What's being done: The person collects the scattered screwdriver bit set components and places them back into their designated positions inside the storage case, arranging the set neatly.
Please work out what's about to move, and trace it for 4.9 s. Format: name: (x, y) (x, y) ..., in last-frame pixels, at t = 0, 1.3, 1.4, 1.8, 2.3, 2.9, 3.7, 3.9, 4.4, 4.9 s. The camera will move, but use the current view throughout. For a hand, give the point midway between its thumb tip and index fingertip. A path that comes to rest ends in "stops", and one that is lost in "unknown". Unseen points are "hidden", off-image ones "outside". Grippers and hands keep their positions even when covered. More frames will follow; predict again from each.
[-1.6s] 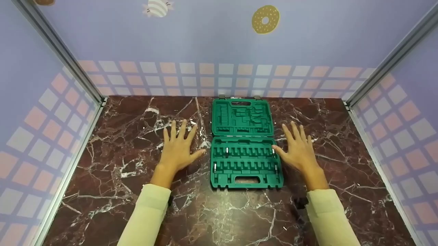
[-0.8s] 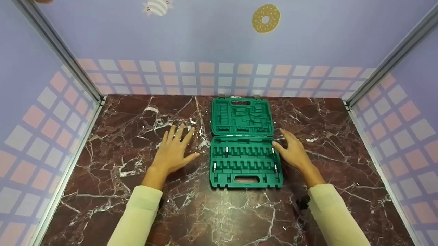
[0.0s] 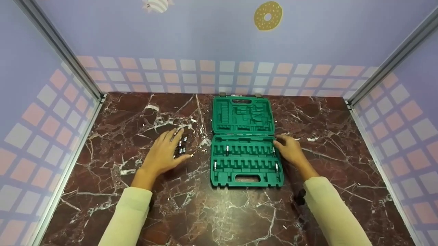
chrome socket with black bit: hidden (163, 148) (163, 148) (163, 148) (163, 148) (162, 149) (162, 149) (162, 149) (166, 149) (176, 148)
left hand: (184, 139) (165, 146) (165, 146) (163, 145) (163, 145) (162, 147) (162, 149) (162, 149) (165, 147) (176, 146)

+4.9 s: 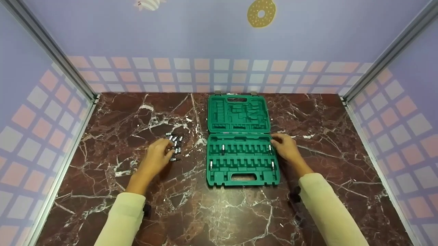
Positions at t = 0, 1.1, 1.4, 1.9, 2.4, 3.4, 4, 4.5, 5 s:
chrome socket with black bit: (171, 148) (207, 147) (218, 149) (238, 154) (256, 156) (267, 161) stops
left hand: (171, 146) (206, 145) (216, 147) (237, 152) (255, 153) (266, 159) (266, 156) stops

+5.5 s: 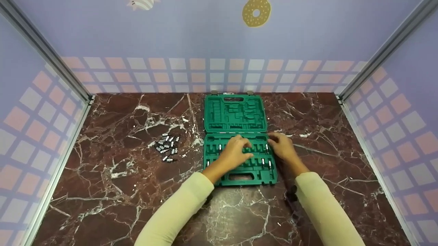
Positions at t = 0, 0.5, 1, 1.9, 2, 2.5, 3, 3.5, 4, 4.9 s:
chrome socket with black bit: (172, 160) (172, 160) (172, 160) (172, 160) (172, 160) (172, 160) (172, 158) (181, 152) (194, 147) (230, 151)
left hand: (250, 149) (224, 144) (202, 143) (177, 155) (176, 156) (172, 158) (172, 154) (181, 148) (194, 145) (229, 147)

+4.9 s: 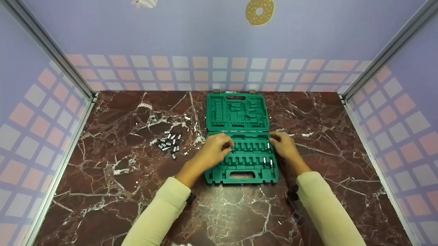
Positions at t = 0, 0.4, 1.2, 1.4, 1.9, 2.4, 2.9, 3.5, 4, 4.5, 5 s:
chrome socket with black bit: (231, 149) (243, 151) (256, 157) (257, 158) stops
left hand: (230, 145) (242, 148) (255, 153) (256, 154) (258, 156) (258, 153) (257, 153) (256, 153) (249, 149) (234, 145) (214, 143)

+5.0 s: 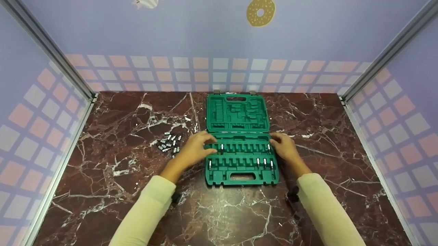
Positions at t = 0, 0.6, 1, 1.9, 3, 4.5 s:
chrome socket with black bit: (173, 156) (173, 156) (173, 156) (173, 157) (184, 153) (228, 150)
left hand: (214, 145) (188, 152) (176, 154) (174, 155) (183, 152) (229, 149)

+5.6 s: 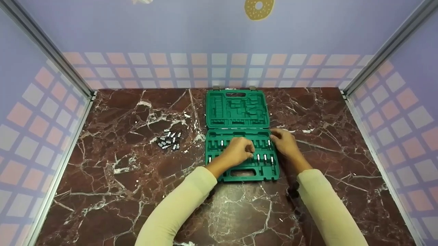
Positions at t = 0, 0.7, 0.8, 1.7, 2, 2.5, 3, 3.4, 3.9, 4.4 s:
left hand: (251, 151) (251, 151) (251, 150) (250, 150) (247, 147) (230, 142) (206, 138) (191, 140) (174, 143) (162, 143)

